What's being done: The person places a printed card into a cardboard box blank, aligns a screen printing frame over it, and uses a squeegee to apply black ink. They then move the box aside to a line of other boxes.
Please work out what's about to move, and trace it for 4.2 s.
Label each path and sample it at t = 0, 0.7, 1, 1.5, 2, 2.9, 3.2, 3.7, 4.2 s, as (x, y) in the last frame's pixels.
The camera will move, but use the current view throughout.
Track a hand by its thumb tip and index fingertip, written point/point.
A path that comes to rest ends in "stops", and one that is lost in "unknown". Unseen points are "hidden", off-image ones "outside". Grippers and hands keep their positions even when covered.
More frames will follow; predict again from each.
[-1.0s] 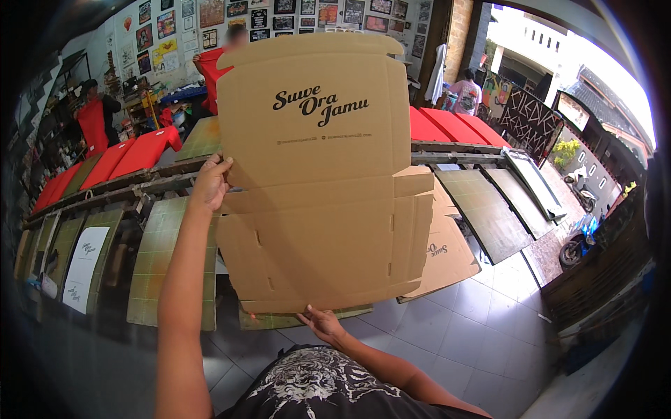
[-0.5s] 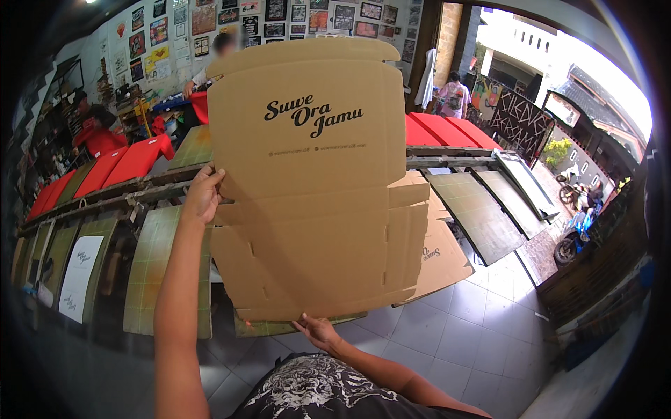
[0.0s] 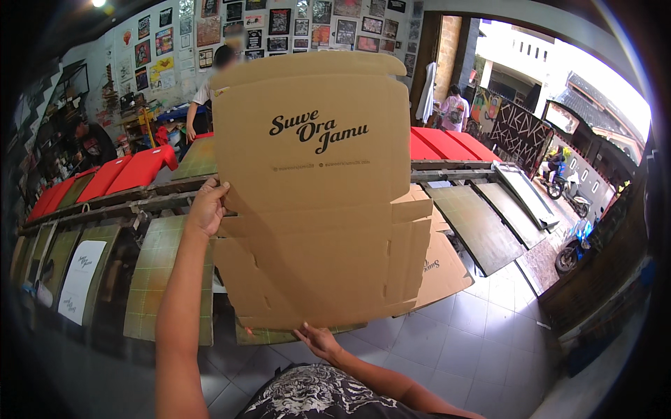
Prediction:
flat brown cardboard box blank with black logo: (312, 207) (321, 204) (320, 204) (328, 212) (368, 256) (323, 263) (300, 280) (297, 291) (299, 289)
left hand: (226, 182)/(229, 176) (225, 182)/(228, 176) (225, 183)/(228, 177) (237, 188)/(242, 181) (291, 226)/(296, 220) (263, 232)/(268, 229) (243, 252)/(247, 249) (241, 261)/(245, 259) (243, 262)/(237, 261)
right hand: (306, 324)/(303, 320) (306, 323)/(301, 323) (306, 324)/(303, 325) (320, 341)/(314, 337) (350, 374)/(347, 372) (343, 368)/(338, 370) (346, 370)/(338, 374) (330, 378)/(324, 378) (339, 372)/(332, 375)

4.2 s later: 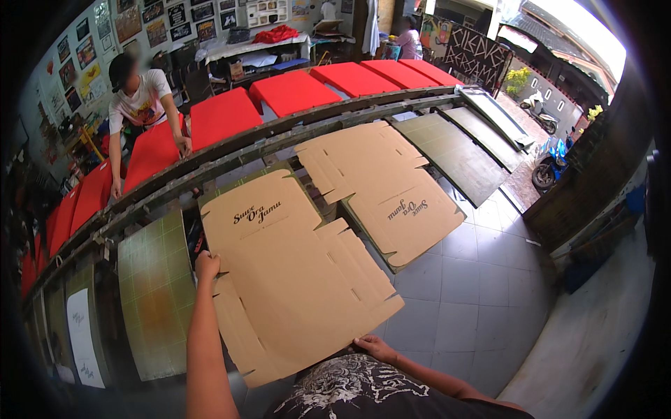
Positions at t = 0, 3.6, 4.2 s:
left hand: (217, 256)/(210, 257) outside (242, 406)/(260, 400)
right hand: (354, 342)/(348, 345) (577, 319)/(576, 280) (406, 307)/(401, 307)

